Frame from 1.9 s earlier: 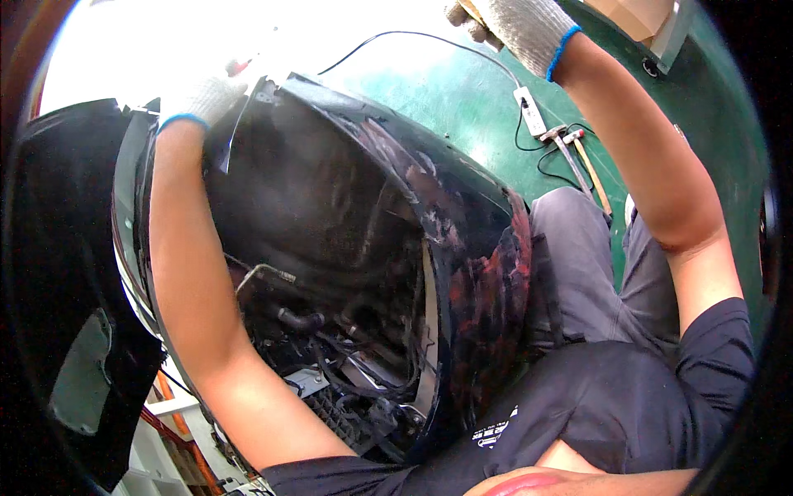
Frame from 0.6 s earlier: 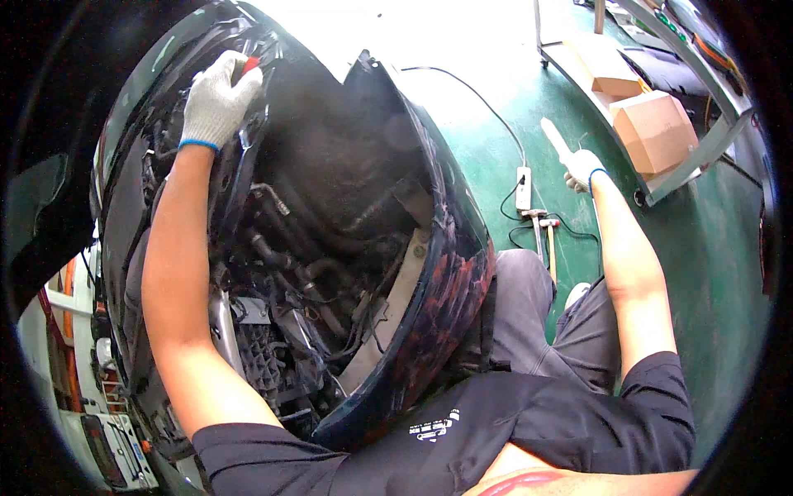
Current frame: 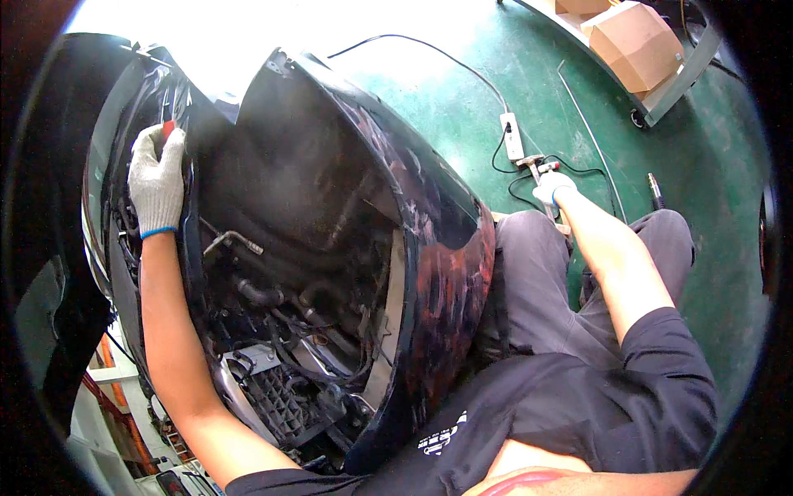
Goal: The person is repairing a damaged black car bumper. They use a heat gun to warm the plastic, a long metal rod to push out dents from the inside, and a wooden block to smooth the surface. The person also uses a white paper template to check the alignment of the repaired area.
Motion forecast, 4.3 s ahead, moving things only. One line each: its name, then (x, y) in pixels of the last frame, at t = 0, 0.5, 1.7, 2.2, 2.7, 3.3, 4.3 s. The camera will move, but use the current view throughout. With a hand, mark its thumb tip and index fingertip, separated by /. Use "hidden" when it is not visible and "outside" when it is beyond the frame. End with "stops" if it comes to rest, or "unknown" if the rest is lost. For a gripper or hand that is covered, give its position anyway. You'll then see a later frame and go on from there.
wooden block: (561, 226) (523, 259) stops
red-handled metal dent rod: (169, 128) (164, 133) (150, 150) (138, 159) (158, 156) (170, 115) (141, 161)
left hand: (177, 131)/(171, 131) (172, 135)/(167, 133) (156, 155)/(155, 152) (142, 167)/(142, 159) (162, 156)/(161, 156) (178, 114)/(173, 117) (147, 159)/(142, 152)
right hand: (538, 189)/(542, 185) outside/(354, 15) (234, 37)/(240, 36) (215, 45)/(211, 49) (358, 63)/(341, 76) (553, 231)/(559, 235) (542, 199)/(544, 197)

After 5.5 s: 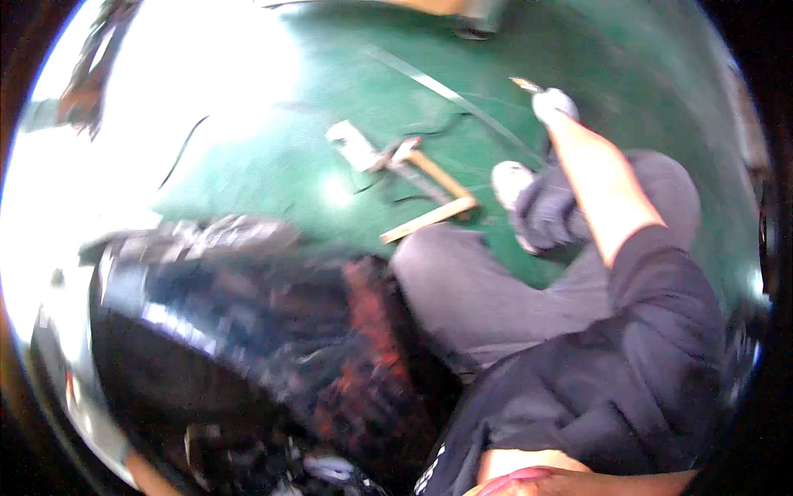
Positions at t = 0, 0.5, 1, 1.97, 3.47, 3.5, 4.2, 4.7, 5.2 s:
black and red heat gun: (545, 99) (551, 105) (537, 30) hidden (73, 252) (75, 250) (78, 270) (82, 255) (81, 248)
red-handled metal dent rod: (71, 387) (78, 378) (85, 368) (78, 349) (71, 351) stops
left hand: (74, 391)/(69, 374) (89, 402)/(85, 389) (90, 370)/(90, 370) (81, 349)/(79, 346) (75, 352)/(77, 350) stops
right hand: (543, 96)/(549, 99) (543, 129)/(552, 135) (538, 52)/(552, 47) unknown

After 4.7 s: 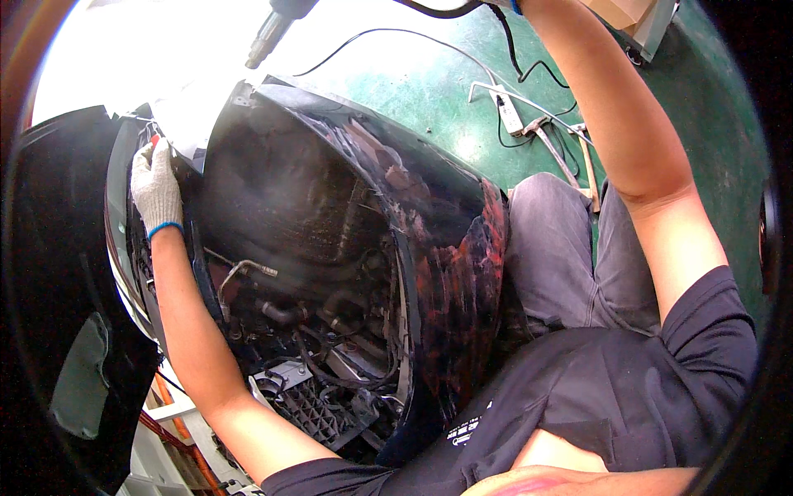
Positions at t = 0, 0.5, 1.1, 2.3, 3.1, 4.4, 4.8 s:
black and red heat gun: (287, 12) (287, 9) (292, 17) (286, 16) (285, 9) (280, 16) (268, 14)

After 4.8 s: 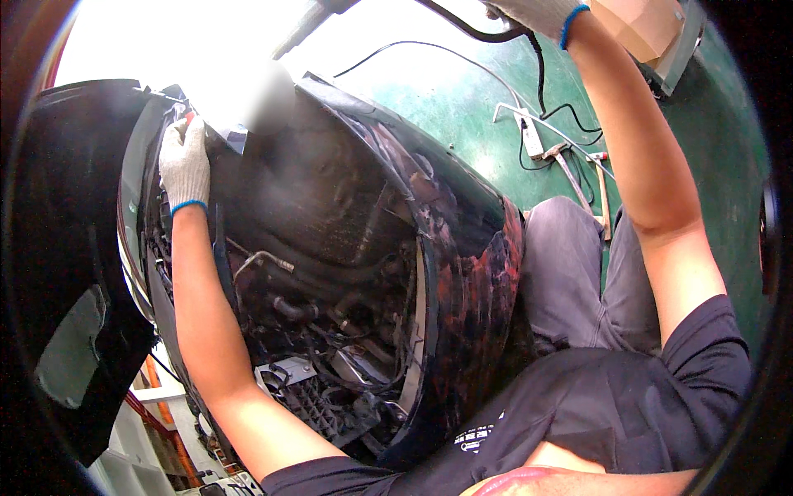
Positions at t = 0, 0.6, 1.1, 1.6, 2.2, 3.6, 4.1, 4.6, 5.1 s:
black and red heat gun: (325, 10) (342, 5) (346, 2) outside (341, 1) (347, 8) stops

